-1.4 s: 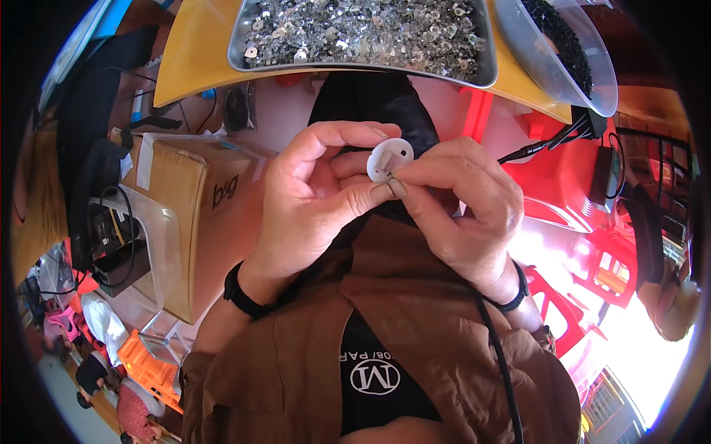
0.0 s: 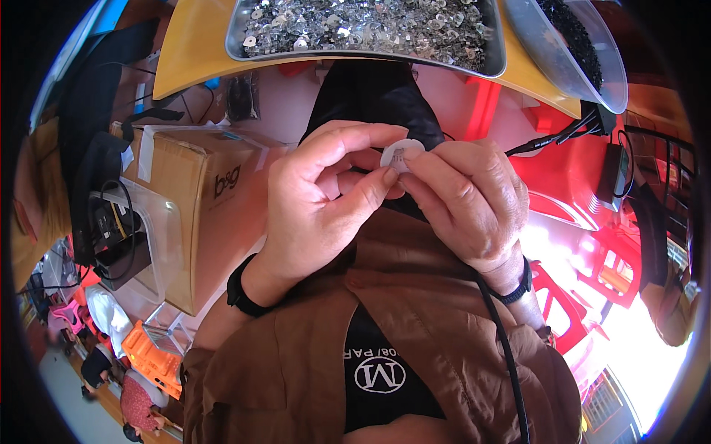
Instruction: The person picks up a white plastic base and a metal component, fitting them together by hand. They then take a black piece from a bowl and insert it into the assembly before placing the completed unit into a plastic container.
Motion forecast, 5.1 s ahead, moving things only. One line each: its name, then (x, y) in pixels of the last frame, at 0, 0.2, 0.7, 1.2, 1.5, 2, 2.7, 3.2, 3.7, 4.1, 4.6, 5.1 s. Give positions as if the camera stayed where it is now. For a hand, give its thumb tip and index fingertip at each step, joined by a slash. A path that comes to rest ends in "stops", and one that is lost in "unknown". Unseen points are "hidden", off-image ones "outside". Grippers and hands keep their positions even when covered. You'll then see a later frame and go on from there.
white round plastic base: (401, 155) (400, 155) (389, 149) (395, 149) (378, 157) (377, 156) (366, 159) (373, 156) (383, 168) (394, 166) (406, 178) (397, 175)
small metal component: (400, 159) (398, 158) (387, 151) (391, 149) (377, 154) hidden hidden hidden hidden hidden hidden hidden
left hand: (392, 169)/(394, 131) (393, 170)/(395, 128) (384, 157)/(390, 125) (380, 160)/(392, 122) (367, 161)/(377, 131) (370, 153)/(378, 131) (359, 160)/(359, 146) (374, 154)/(372, 143) (382, 168)/(386, 152) (392, 169)/(399, 145) (412, 169)/(418, 162) (415, 170)/(415, 162)
right hand: (413, 170)/(417, 150) (408, 178)/(418, 153) (404, 175)/(413, 144) (397, 178)/(413, 133) (392, 180)/(398, 139) (389, 177)/(395, 138) (386, 181)/(390, 150) (592, 45)/(589, 36) (557, 40)/(555, 38) (604, 93)/(614, 86) (427, 177)/(454, 175) (422, 189)/(449, 180)

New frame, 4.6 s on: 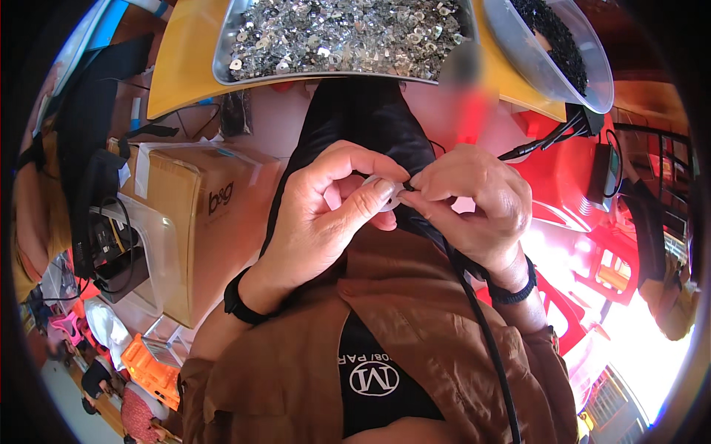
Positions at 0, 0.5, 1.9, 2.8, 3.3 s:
white round plastic base: (386, 193) (377, 190) (387, 176) (391, 186) (386, 157)
small black piece: (409, 186) (404, 192) (409, 172) (395, 175) (384, 151)
left hand: (391, 184)/(397, 176) (394, 185)/(394, 177) (386, 191)/(382, 143) (398, 207)/(388, 163) (380, 166)/(377, 140)
right hand: (408, 190)/(431, 188) (402, 203)/(426, 193) (429, 173)/(427, 164) (418, 176)/(416, 169) (403, 172)/(408, 151)

